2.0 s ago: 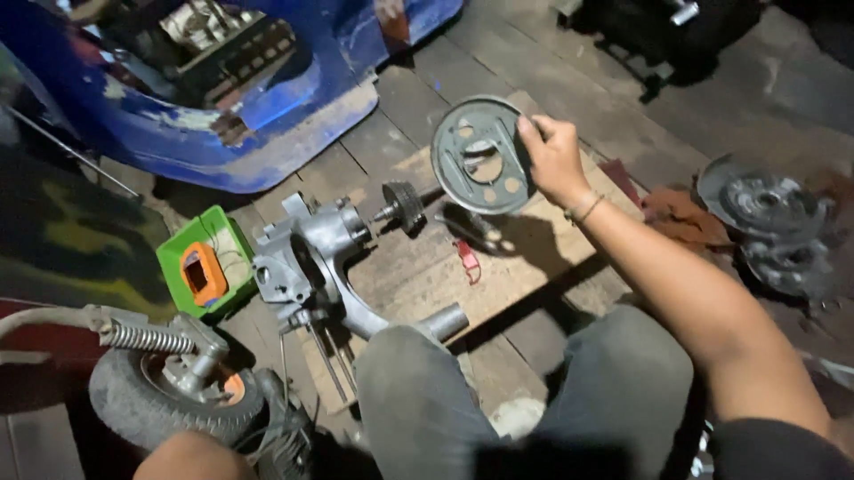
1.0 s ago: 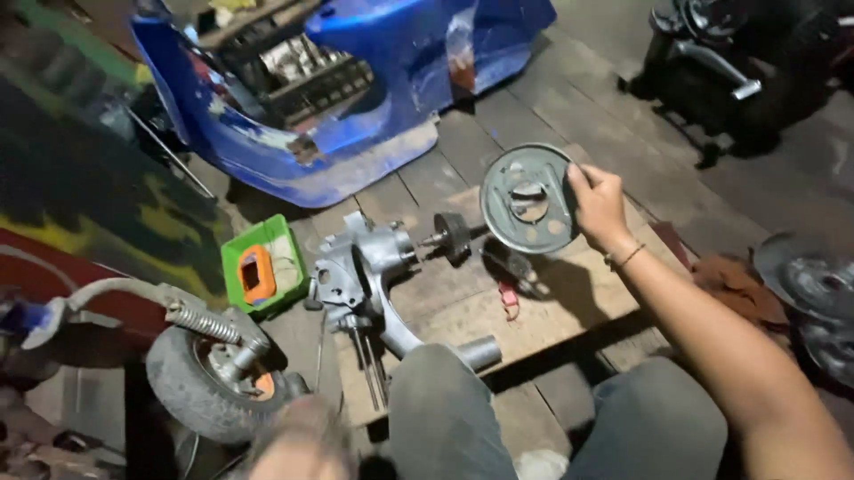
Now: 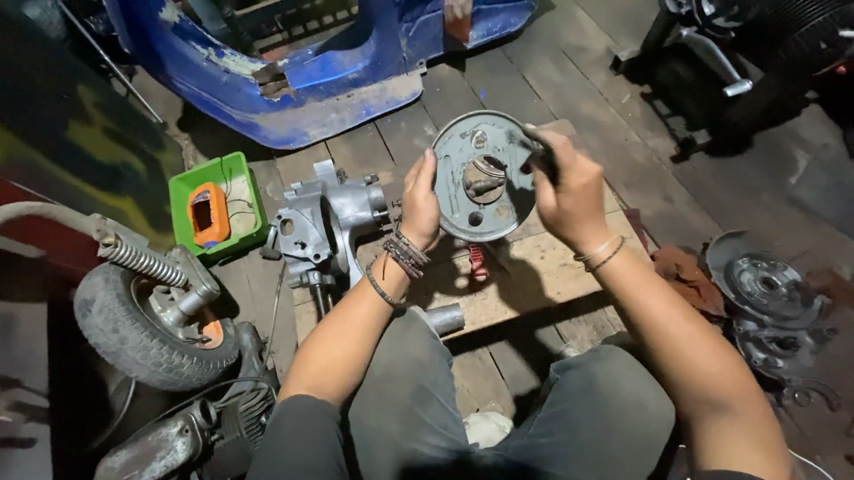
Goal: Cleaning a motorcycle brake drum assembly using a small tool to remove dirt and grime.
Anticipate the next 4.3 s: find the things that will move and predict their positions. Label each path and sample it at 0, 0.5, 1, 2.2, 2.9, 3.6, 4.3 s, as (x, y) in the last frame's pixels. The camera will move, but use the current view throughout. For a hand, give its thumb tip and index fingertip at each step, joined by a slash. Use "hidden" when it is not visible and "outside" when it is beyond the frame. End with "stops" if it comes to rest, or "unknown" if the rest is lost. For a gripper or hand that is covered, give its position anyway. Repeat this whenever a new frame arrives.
round grey brake backing plate: (483, 176) (502, 193) (499, 203) (478, 187) (481, 199) (477, 209) (474, 198)
small dark cleaning brush: (538, 147) (521, 153) (515, 154) (459, 173) (486, 158) (463, 181) (462, 195)
left hand: (428, 148)/(449, 148) (451, 161)/(474, 160) (450, 160)/(475, 159) (413, 160)/(441, 160) (410, 161)/(444, 165) (409, 156)/(416, 151) (404, 153)/(405, 144)
right hand: (537, 158)/(533, 134) (512, 174)/(513, 165) (514, 175)/(513, 159) (472, 185)/(471, 175) (490, 185)/(488, 166) (476, 205)/(471, 189) (482, 211)/(480, 199)

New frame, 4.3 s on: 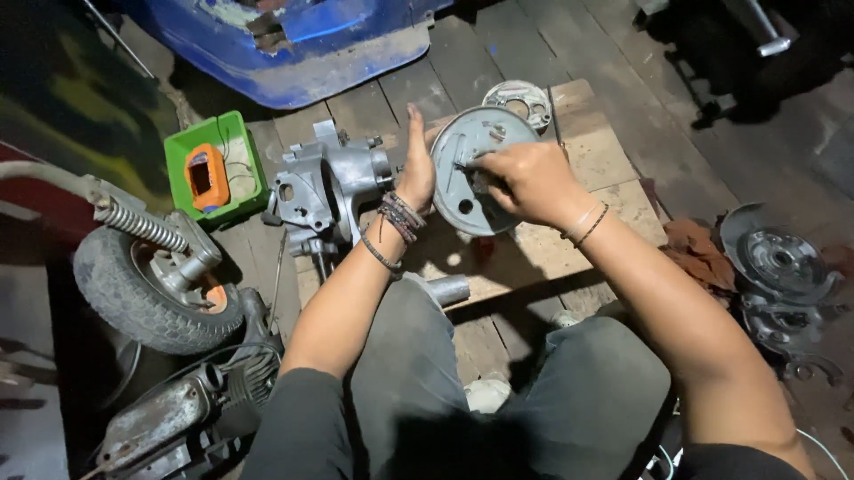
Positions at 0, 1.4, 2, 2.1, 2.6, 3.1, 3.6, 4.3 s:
round grey brake backing plate: (483, 168) (474, 179) (477, 168) (477, 174) (481, 176) (467, 154) (464, 150) (470, 145)
small dark cleaning brush: (471, 165) (475, 176) (470, 169) (486, 148) (484, 141) (456, 184) (459, 168) (519, 119)
left hand: (411, 117)/(411, 108) (438, 127)/(446, 139) (434, 120)/(443, 126) (433, 119)/(442, 125) (428, 117)/(438, 114) (403, 117)/(405, 105) (395, 112)/(410, 104) (430, 114)/(434, 107)
right hand: (492, 182)/(490, 169) (488, 189)/(490, 180) (484, 186)/(482, 173) (493, 170)/(492, 158) (491, 163)/(489, 153) (470, 200)/(462, 187) (471, 194)/(469, 188) (519, 138)/(523, 137)

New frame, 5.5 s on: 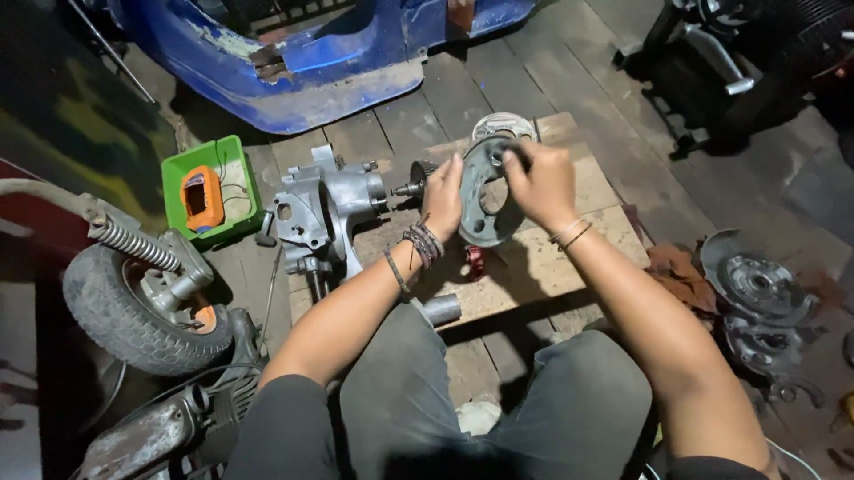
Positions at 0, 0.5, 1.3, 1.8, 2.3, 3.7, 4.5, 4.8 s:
round grey brake backing plate: (491, 192) (490, 192) (446, 153) (447, 142) (438, 143) (473, 160) (438, 162) (443, 158)
small dark cleaning brush: (512, 149) (513, 143) (481, 192) (532, 140) (490, 172) (517, 150) (467, 178) (460, 188)
left hand: (462, 152)/(474, 154) (456, 152)/(470, 150) (399, 140)/(397, 136) (383, 150)/(398, 133) (380, 137)/(392, 129) (410, 142)/(424, 136) (408, 134)/(437, 133) (399, 149)/(418, 139)
right hand: (509, 152)/(508, 146) (501, 156)/(506, 152) (473, 200)/(467, 194) (527, 148)/(520, 142) (491, 185)/(487, 176) (522, 154)/(518, 148) (465, 203)/(461, 199) (465, 214)/(460, 209)

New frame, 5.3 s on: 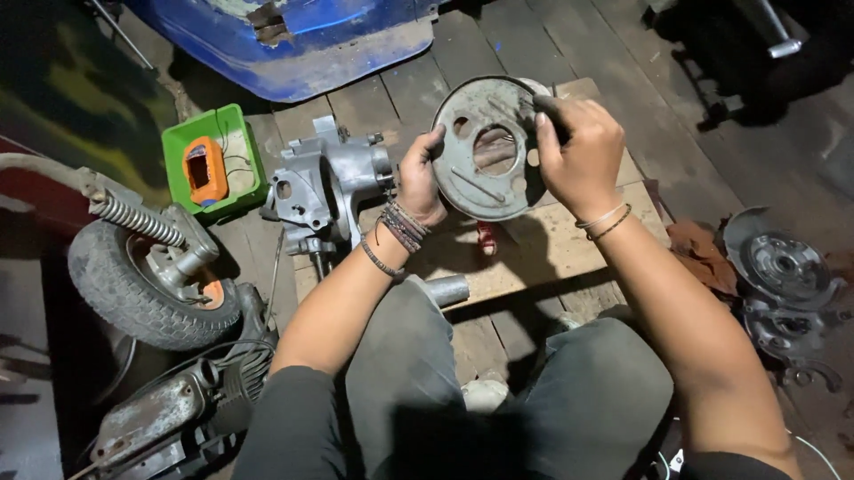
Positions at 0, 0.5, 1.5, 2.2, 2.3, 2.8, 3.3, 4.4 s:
round grey brake backing plate: (491, 148) (502, 172) (502, 144) (461, 135) (459, 135) (465, 142) (488, 164) (493, 184)
small dark cleaning brush: (546, 107) (506, 133) (566, 95) (549, 106) (549, 109) (543, 117) (534, 129) (525, 143)
left hand: (439, 128)/(457, 120) (478, 164)/(485, 156) (434, 136)/(462, 126) (414, 123)/(434, 100) (413, 122)/(431, 99) (420, 132)/(425, 111) (459, 127)/(487, 121) (483, 142)/(508, 157)
right hand: (540, 115)/(537, 107) (511, 144)/(511, 141) (581, 97)/(574, 95) (559, 106)/(550, 108) (554, 109)/(547, 113) (536, 122)/(528, 120) (536, 139)/(541, 138) (522, 150)/(536, 166)

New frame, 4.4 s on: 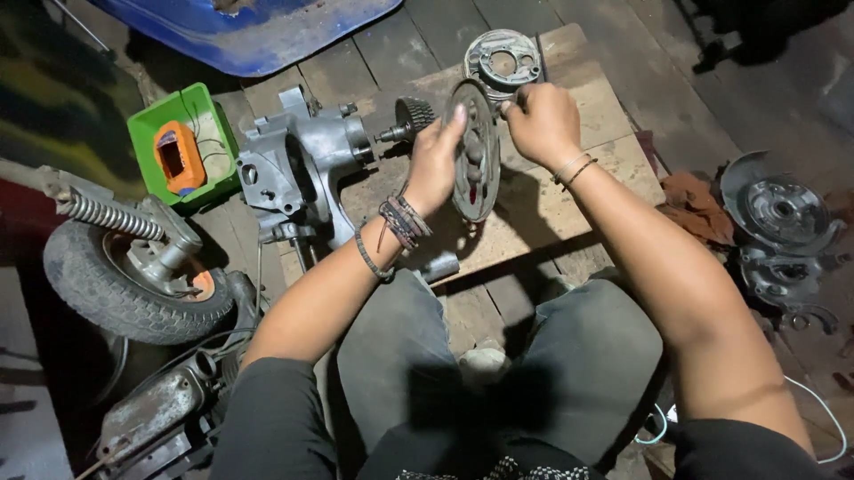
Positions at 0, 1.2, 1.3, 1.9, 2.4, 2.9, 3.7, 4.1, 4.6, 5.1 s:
round grey brake backing plate: (472, 151) (472, 162) (464, 152) (473, 170) (467, 156) (458, 142) (466, 124) (477, 125) stops
small dark cleaning brush: (507, 103) (498, 121) (496, 142) (505, 128) (519, 90) (505, 111) (511, 111) (511, 107) (503, 125) (501, 122)
left hand: (457, 106)/(486, 120) (458, 109)/(471, 117) (448, 102)/(461, 108) (470, 119)/(486, 136) (446, 100)/(479, 113) (430, 100)/(441, 90) (460, 122)/(472, 113) (477, 127)/(485, 114) (484, 137)/(489, 114) (485, 135)/(489, 112)
right hand: (505, 110)/(521, 127) (501, 130)/(508, 138) (502, 148)/(508, 157) (502, 135)/(512, 144) (515, 87)/(519, 113) (505, 112)/(509, 126) (504, 111)/(512, 136) (507, 123)/(512, 128) (505, 126)/(515, 137) (502, 135)/(510, 140)

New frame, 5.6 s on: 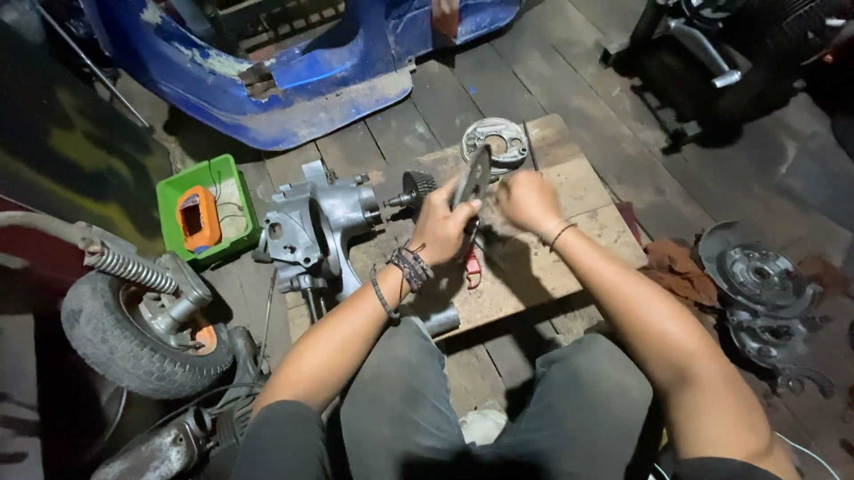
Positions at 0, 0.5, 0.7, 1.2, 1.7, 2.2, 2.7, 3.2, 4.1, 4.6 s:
round grey brake backing plate: (472, 189) (473, 182) (480, 196) (455, 191) (457, 185) (463, 185) (477, 186) (476, 186) (477, 165) (473, 176)
small dark cleaning brush: (496, 189) (503, 178) (506, 173) (513, 161) (490, 187) (492, 193) (504, 179) (505, 172) (486, 187) (498, 170)
left hand: (480, 200)/(483, 178) (482, 203)/(483, 181) (484, 206)/(484, 184) (444, 180)/(444, 161) (449, 182)/(457, 162) (463, 197)/(469, 161) (478, 208)/(484, 180) (483, 206)/(479, 167) (462, 180)/(476, 172) (455, 175)/(471, 180)
right hand: (495, 192)/(504, 199) (493, 202)/(498, 206) (501, 190)/(507, 193) (513, 160)/(524, 182) (483, 189)/(501, 210) (488, 190)/(492, 210) (500, 183)/(507, 194) (501, 179)/(510, 186) (489, 189)/(497, 200) (499, 175)/(508, 183)

